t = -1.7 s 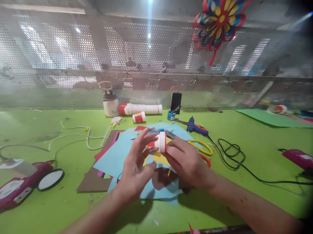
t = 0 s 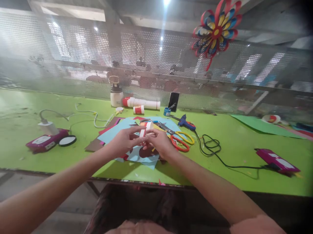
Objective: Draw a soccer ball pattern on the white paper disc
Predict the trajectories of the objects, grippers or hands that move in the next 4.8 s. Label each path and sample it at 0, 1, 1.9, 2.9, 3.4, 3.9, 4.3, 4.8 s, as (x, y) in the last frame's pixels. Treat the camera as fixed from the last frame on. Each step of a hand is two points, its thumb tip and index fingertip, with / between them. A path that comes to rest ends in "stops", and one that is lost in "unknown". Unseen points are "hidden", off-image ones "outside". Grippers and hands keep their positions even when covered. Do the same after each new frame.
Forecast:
red and white paper cup: (144, 133) (148, 130) hidden (161, 107) stops
white paper disc: (149, 129) (146, 150) (151, 155) (151, 152) (150, 154) (146, 150) stops
left hand: (148, 138)/(147, 129) (149, 154)/(150, 149) (149, 151)/(149, 152) (151, 148)/(149, 149) (150, 150)/(149, 150) (147, 156)/(152, 143) (148, 152)/(151, 140) (148, 153)/(150, 145)
right hand: (140, 135)/(140, 135) (155, 129)/(156, 124) unknown

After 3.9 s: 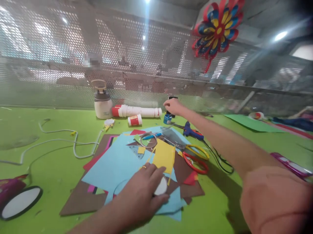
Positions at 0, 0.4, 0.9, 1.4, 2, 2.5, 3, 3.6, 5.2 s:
scissors with red and yellow handles: (190, 153) (186, 151) (190, 151) (157, 149) (118, 157) stops
bunch of thin paper scraps: hidden hidden hidden hidden hidden (190, 161) (189, 157) (208, 165) (227, 168)
left hand: (165, 196)/(166, 171) (165, 189)/(163, 167) (166, 191)/(163, 176) (168, 199)/(165, 187) (169, 201)/(165, 188) (169, 200)/(166, 186) (168, 195)/(167, 183) (167, 193)/(167, 181) (168, 193)/(165, 179)
right hand: (163, 109)/(164, 106) (194, 157)/(191, 151) (187, 152)/(186, 147) (157, 149)/(156, 141) (145, 143)/(145, 139) (160, 137)/(159, 133) (177, 150)/(173, 143) (208, 159)/(203, 156) (199, 154)/(198, 149)

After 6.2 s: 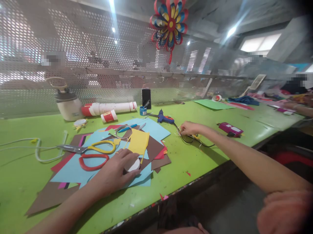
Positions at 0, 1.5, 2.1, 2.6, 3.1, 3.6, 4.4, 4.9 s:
bunch of thin paper scraps: (193, 136) (199, 125) (190, 133) (192, 132) (258, 217) hidden hidden hidden
left hand: (138, 168)/(139, 159) (138, 171)/(139, 159) (137, 168)/(141, 159) (137, 169)/(140, 160) (138, 169)/(139, 157) (139, 169)/(138, 154) (132, 176)/(137, 155) (137, 179)/(135, 157)
right hand: (179, 136)/(180, 134) (184, 122)/(182, 122) (177, 131)/(177, 129) (180, 127)/(181, 126) (235, 206)/(238, 208) (214, 212)/(217, 213) (143, 145)/(139, 147) (141, 156)/(138, 156)

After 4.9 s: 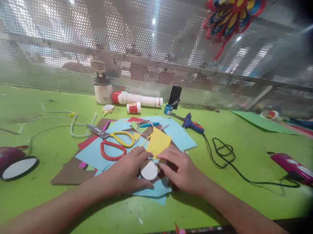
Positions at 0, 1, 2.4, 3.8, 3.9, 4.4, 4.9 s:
white paper disc: (149, 170) (145, 161) hidden hidden hidden hidden hidden
stack of colored paper sheets: (130, 152) (132, 152) (138, 140) (137, 141) (136, 141) (136, 142) (135, 145)
small red paper hexagon: hidden hidden (124, 193) (120, 190) (119, 192) (115, 233) outside
left hand: (150, 188)/(153, 161) (148, 168)/(150, 153) (144, 158)/(146, 158) (140, 162)/(150, 149) (139, 162)/(150, 149) (142, 164)/(150, 150) (138, 168)/(152, 157)
right hand: (161, 164)/(157, 163) (184, 184)/(178, 179) (141, 203)/(145, 202) (131, 193)/(125, 189) (123, 203)/(123, 188) outside outside/(115, 227)

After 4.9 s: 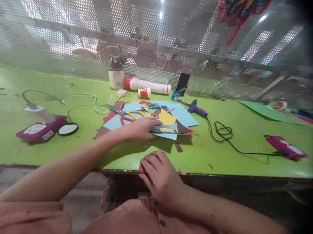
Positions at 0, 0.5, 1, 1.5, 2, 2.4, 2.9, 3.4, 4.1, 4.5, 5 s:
small red paper hexagon: (141, 168) (141, 169) (142, 169) (143, 169) (171, 140) (178, 131) (167, 137) (165, 138) (161, 140) stops
left hand: (152, 135)/(162, 129) (153, 136)/(162, 130) (152, 136)/(162, 130) (152, 136)/(163, 130) (156, 143)/(164, 140) (164, 141)/(168, 132) (165, 144)/(167, 128) (162, 144)/(167, 125) (161, 145)/(165, 126) (161, 146)/(164, 127) (163, 145)/(164, 130)
right hand: (142, 174)/(138, 166) (144, 172)/(142, 172) (143, 172)/(142, 171) (144, 171)/(145, 170) (172, 142)/(170, 138) (176, 128)/(177, 128) (166, 137)/(164, 137) (172, 134)/(169, 136) (165, 144)/(162, 141) (167, 145)/(162, 142) (165, 148)/(161, 144)

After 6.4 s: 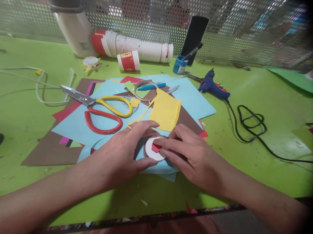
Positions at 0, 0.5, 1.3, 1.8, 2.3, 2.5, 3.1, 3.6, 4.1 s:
left hand: (154, 157)/(157, 129) (155, 158)/(158, 128) (156, 158)/(158, 127) (154, 157)/(158, 129) (155, 157)/(157, 133) stops
right hand: (164, 150)/(153, 144) (159, 149)/(153, 145) (160, 150)/(153, 146) (175, 138)/(167, 134) (174, 151)/(165, 152) (176, 155)/(169, 160) (178, 144)/(169, 141) (171, 158)/(161, 155) (169, 164)/(157, 152)

